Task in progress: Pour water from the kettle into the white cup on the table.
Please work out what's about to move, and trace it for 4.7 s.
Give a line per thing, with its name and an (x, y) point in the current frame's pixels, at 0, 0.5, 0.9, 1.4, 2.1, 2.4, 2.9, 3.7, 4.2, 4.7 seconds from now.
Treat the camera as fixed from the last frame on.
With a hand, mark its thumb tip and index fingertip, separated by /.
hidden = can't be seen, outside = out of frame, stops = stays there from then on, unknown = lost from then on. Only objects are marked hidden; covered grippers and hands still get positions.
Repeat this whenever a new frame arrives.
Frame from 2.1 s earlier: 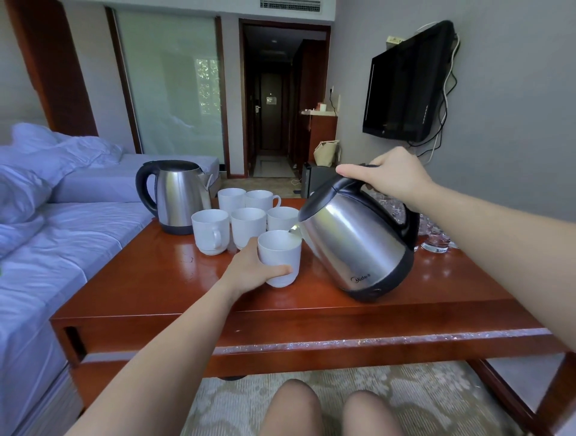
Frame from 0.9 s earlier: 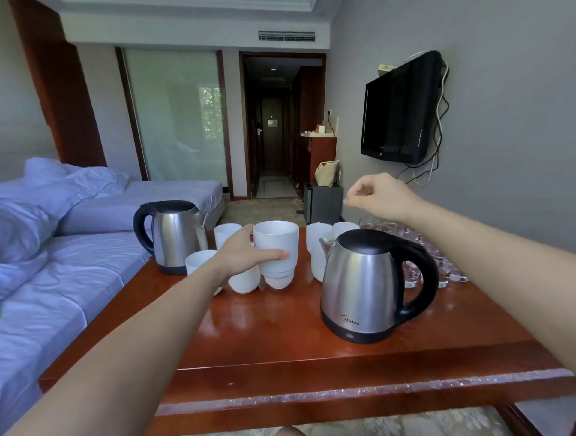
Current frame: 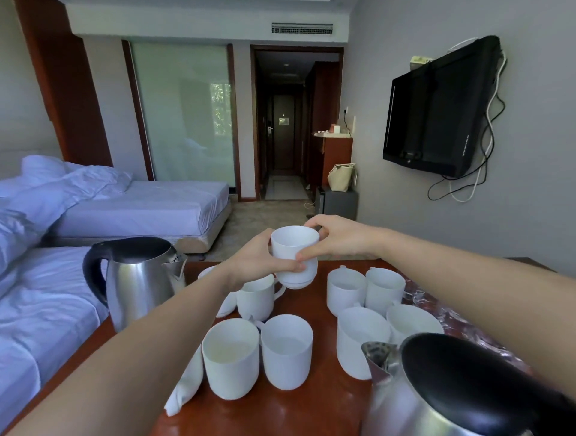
white ceramic cup: (295, 256) (301, 275) (301, 290) (300, 292) (301, 298) stops
white ceramic cup: (256, 297) (256, 297) (256, 297) (256, 297) (253, 293) (253, 293) (253, 285) (237, 293) outside outside
left hand: (305, 267)/(291, 237) (309, 289)/(295, 257) (308, 307)/(293, 272) (304, 305)/(294, 274) (254, 303)/(244, 264) (259, 308)/(245, 273) (258, 296)/(245, 265) (253, 291)/(230, 254) outside/(215, 383) outside/(232, 435)
right hand: (294, 256)/(301, 237) (298, 279)/(311, 262) (298, 298)/(311, 281) (300, 301)/(305, 282) (262, 297)/(269, 269) (261, 307)/(271, 286) (258, 297)/(268, 271) (252, 287)/(252, 251) outside/(274, 382) outside/(286, 413)

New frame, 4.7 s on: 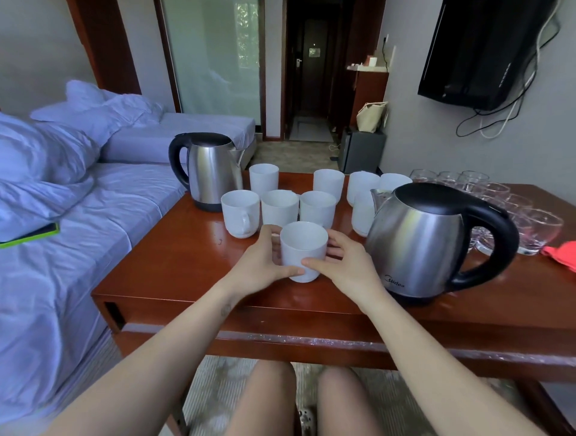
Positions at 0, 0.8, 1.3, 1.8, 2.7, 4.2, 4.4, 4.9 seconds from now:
steel Midea kettle with black handle: (419, 243) (419, 243) (419, 243) (408, 243) (391, 246) (395, 221) stops
white ceramic cup: (303, 252) (321, 255) (321, 255) (321, 255) (313, 253) (308, 254) stops
left hand: (304, 271)/(286, 236) (348, 258)/(317, 206) (411, 259)/(368, 200) (418, 266)/(382, 224) (321, 264)/(294, 228) stops
right hand: (304, 262)/(318, 226) (358, 243)/(371, 214) (476, 240)/(512, 210) (474, 215)/(475, 224) (431, 183)/(439, 196) (358, 170)/(388, 167) (356, 167)/(385, 164) (351, 170)/(380, 164)

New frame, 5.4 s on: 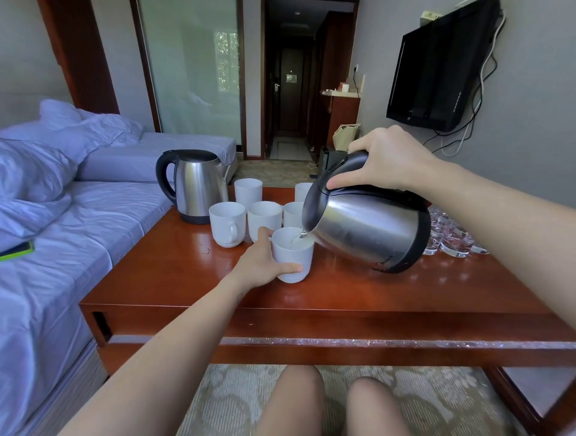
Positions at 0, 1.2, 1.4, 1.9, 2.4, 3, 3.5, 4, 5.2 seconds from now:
right hand: (324, 181)/(357, 177) (324, 185)/(359, 178) (321, 185)/(357, 178) (318, 185)/(351, 177) (318, 185)/(350, 177) (313, 186)/(347, 176) (310, 186)/(341, 173) (307, 185)/(335, 173) (332, 185)/(365, 183)

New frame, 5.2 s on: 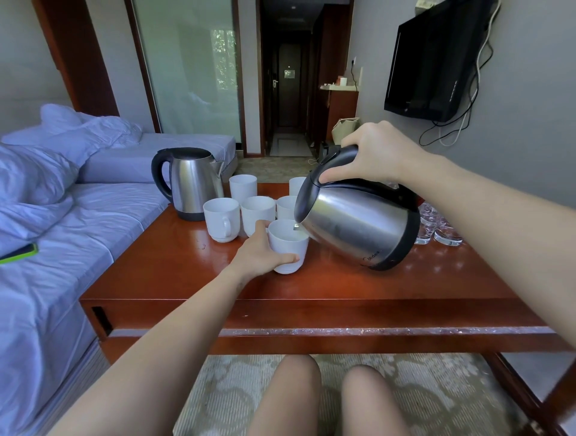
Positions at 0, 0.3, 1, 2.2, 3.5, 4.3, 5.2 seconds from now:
steel Midea kettle with black handle: (356, 218) (356, 221) (349, 230) (342, 236) stops
white ceramic cup: (288, 245) (290, 245) (281, 248) (263, 190) (271, 176) (272, 186) (274, 188)
left hand: (299, 258)/(274, 228) (297, 254)/(276, 227) (293, 252)/(269, 227) (274, 196)/(251, 172) (278, 191)/(263, 170) (279, 199)/(267, 180) (253, 191)/(236, 170)
right hand: (316, 175)/(349, 173) (317, 175)/(348, 172) (372, 176)/(391, 196) (325, 141)/(331, 135) (265, 184)/(277, 176) (271, 195)/(281, 188) (271, 187)/(268, 171)

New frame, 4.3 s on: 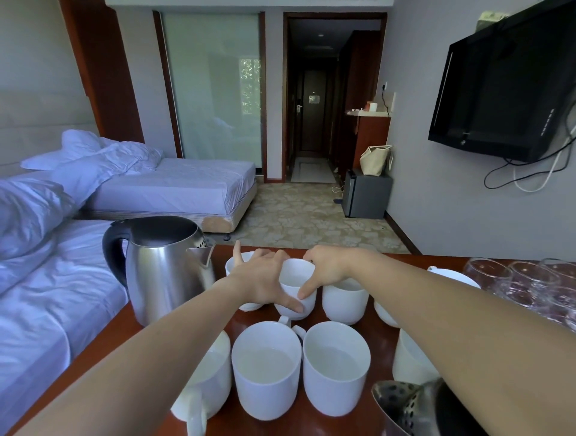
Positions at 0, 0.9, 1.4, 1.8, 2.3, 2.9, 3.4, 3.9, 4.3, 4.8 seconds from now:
steel Midea kettle with black handle: (441, 414) (441, 414) (441, 414) (441, 414) (441, 414) (441, 414) (441, 414) outside outside (450, 435)
white ceramic cup: (244, 281) (247, 284) (241, 260) (195, 366) outside outside outside outside outside outside
left hand: (306, 306)/(287, 261) (263, 287)/(238, 249) (268, 259)/(231, 208) (244, 326)/(192, 226) outside/(219, 419) outside/(259, 394) outside outside outside outside
right hand: (292, 298)/(308, 278) (293, 286)/(289, 251) (268, 267)/(272, 237) (266, 326)/(263, 289) outside outside outside outside outside outside

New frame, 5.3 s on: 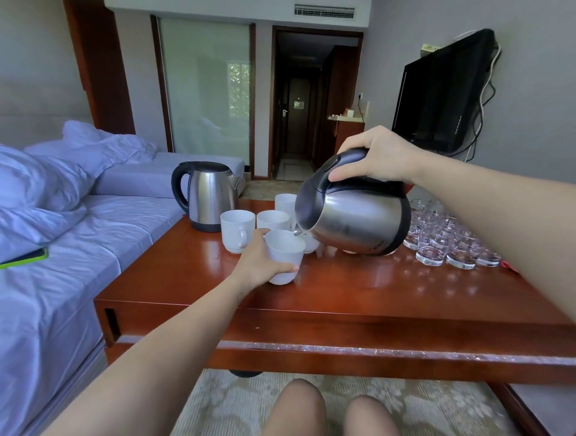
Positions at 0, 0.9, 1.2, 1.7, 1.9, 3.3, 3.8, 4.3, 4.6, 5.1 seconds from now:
steel Midea kettle with black handle: (351, 212) (345, 198) (343, 198) (339, 203) (336, 205) (349, 215) (348, 214) (340, 210) (343, 210) (354, 233)
right hand: (329, 176)/(334, 168) (317, 177)/(318, 163) (315, 178)/(314, 164) (310, 183)/(309, 168) (307, 185)/(308, 171) (320, 191)/(323, 176) (320, 190)/(322, 175) (307, 196)/(308, 180) (311, 192)/(313, 176) (346, 186)/(353, 183)

